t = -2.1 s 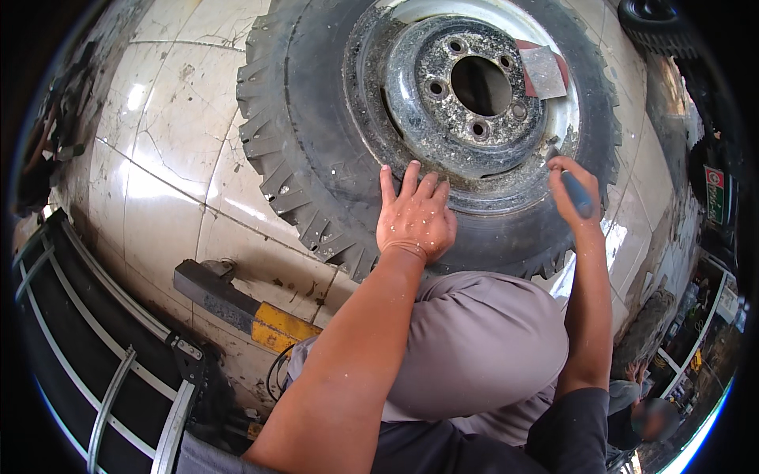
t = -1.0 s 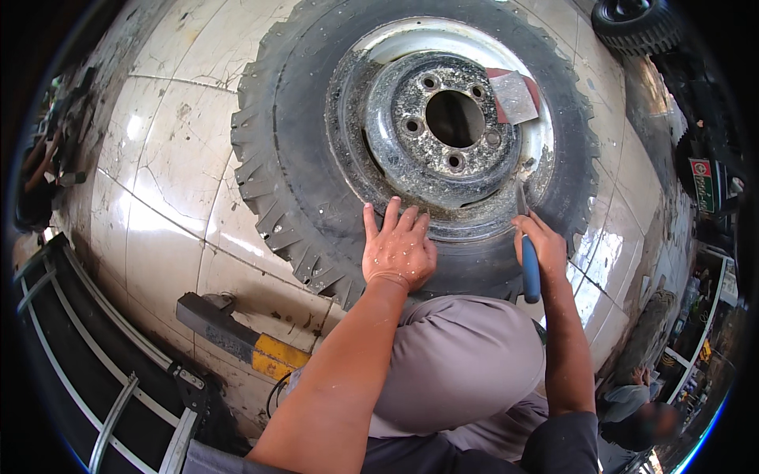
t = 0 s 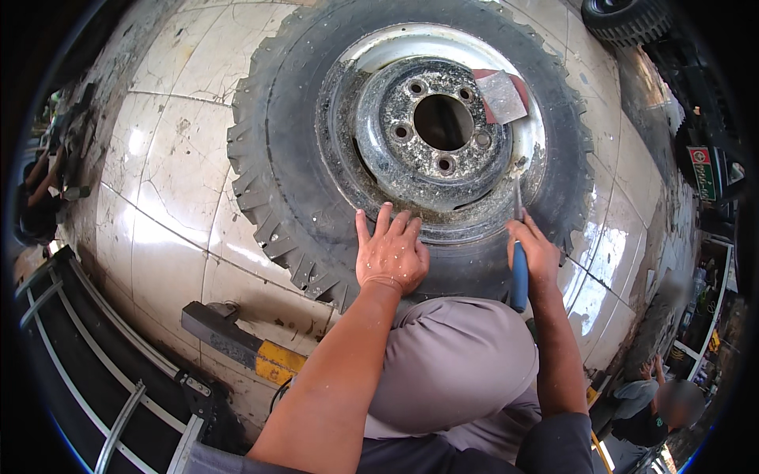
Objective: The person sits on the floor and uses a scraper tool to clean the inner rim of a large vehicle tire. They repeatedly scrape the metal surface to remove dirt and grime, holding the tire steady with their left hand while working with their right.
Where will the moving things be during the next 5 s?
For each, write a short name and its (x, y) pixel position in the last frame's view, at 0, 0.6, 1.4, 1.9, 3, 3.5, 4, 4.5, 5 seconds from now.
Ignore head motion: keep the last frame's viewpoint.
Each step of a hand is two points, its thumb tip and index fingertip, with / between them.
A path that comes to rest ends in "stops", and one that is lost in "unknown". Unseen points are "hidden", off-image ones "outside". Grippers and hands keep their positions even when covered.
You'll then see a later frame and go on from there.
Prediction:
blue-handled metal scraper: (518, 241) (489, 235) (467, 228) (469, 221) (465, 210) (471, 185) (452, 211) (474, 193) (477, 214)
right hand: (513, 234)/(511, 219) (486, 237)/(485, 219) (465, 223)/(463, 205) (463, 219)/(461, 201) (453, 212)/(450, 198) (455, 191)/(451, 182) (448, 211)/(444, 206) (461, 190)/(456, 181) (467, 205)/(463, 198)

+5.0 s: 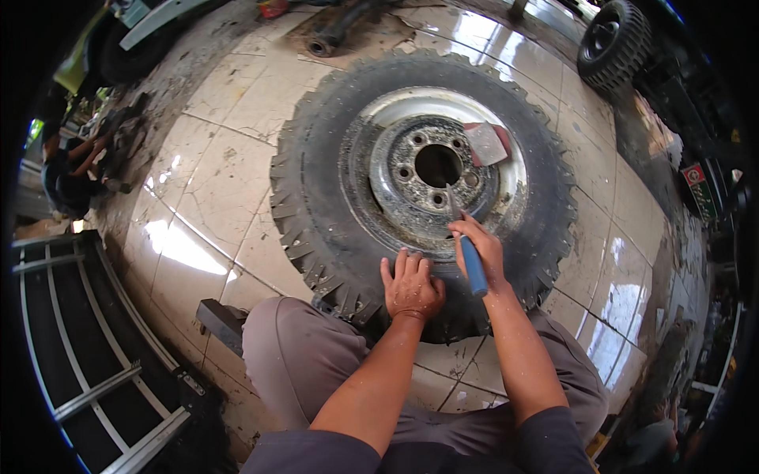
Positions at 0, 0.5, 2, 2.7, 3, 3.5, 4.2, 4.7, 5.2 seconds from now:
blue-handled metal scraper: (464, 238) (554, 171) (514, 170) (512, 174) (526, 163) (514, 169) (518, 162) (513, 164) (499, 170)
right hand: (455, 231)/(452, 224) (537, 161)/(537, 181) (501, 167)/(513, 180) (500, 179)/(509, 187) (514, 168)/(520, 181) (503, 175)/(513, 189) (506, 167)/(517, 182) (502, 170)/(513, 184) (492, 172)/(508, 176)

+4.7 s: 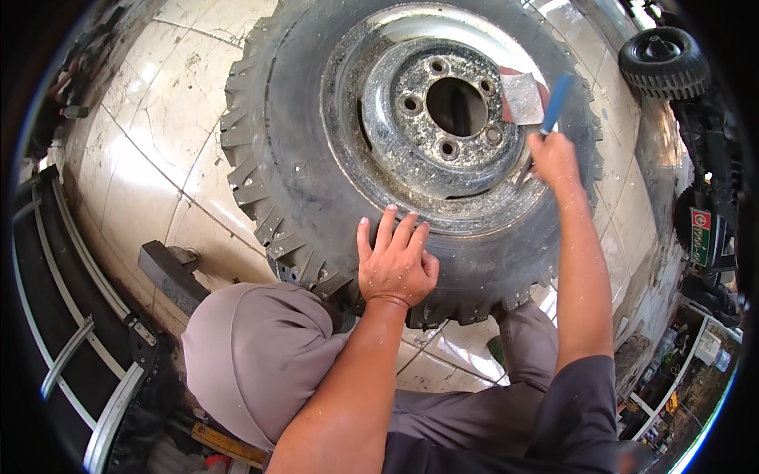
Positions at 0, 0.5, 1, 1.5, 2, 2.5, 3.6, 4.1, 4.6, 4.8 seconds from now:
blue-handled metal scraper: (543, 133) (527, 133) (530, 129) (527, 130) (526, 131) (559, 150) (559, 155) (569, 152) (574, 155) (566, 165)
right hand: (530, 135)/(536, 153) (518, 134)/(534, 143) (517, 135)/(527, 148) (514, 135)/(526, 146) (508, 137)/(521, 146) (545, 145)/(542, 162) (547, 149)/(544, 166) (553, 146)/(549, 164) (552, 145)/(544, 158) (548, 157)/(541, 156)

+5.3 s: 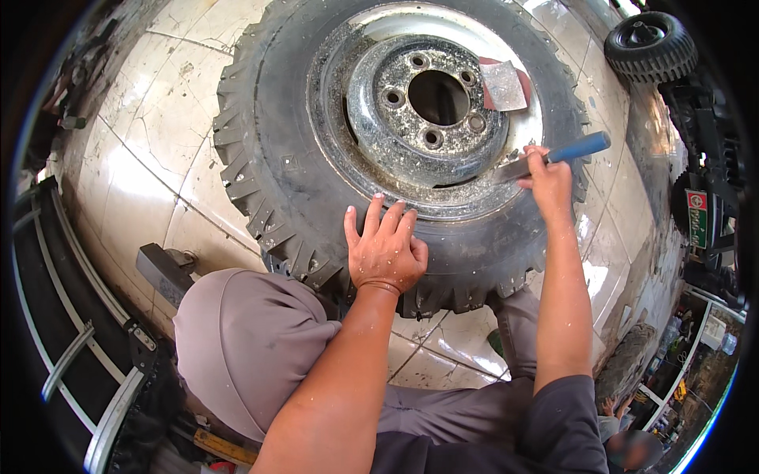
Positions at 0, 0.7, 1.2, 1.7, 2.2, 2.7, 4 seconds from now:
blue-handled metal scraper: (549, 158) (537, 145) (535, 126) (532, 125) (532, 125) (541, 139) (536, 189)
right hand: (532, 149)/(525, 147) (522, 141)/(514, 145) (521, 118)/(522, 136) (516, 120)/(524, 138) (521, 119)/(528, 136) (522, 136)/(520, 137) (524, 178)/(530, 177)

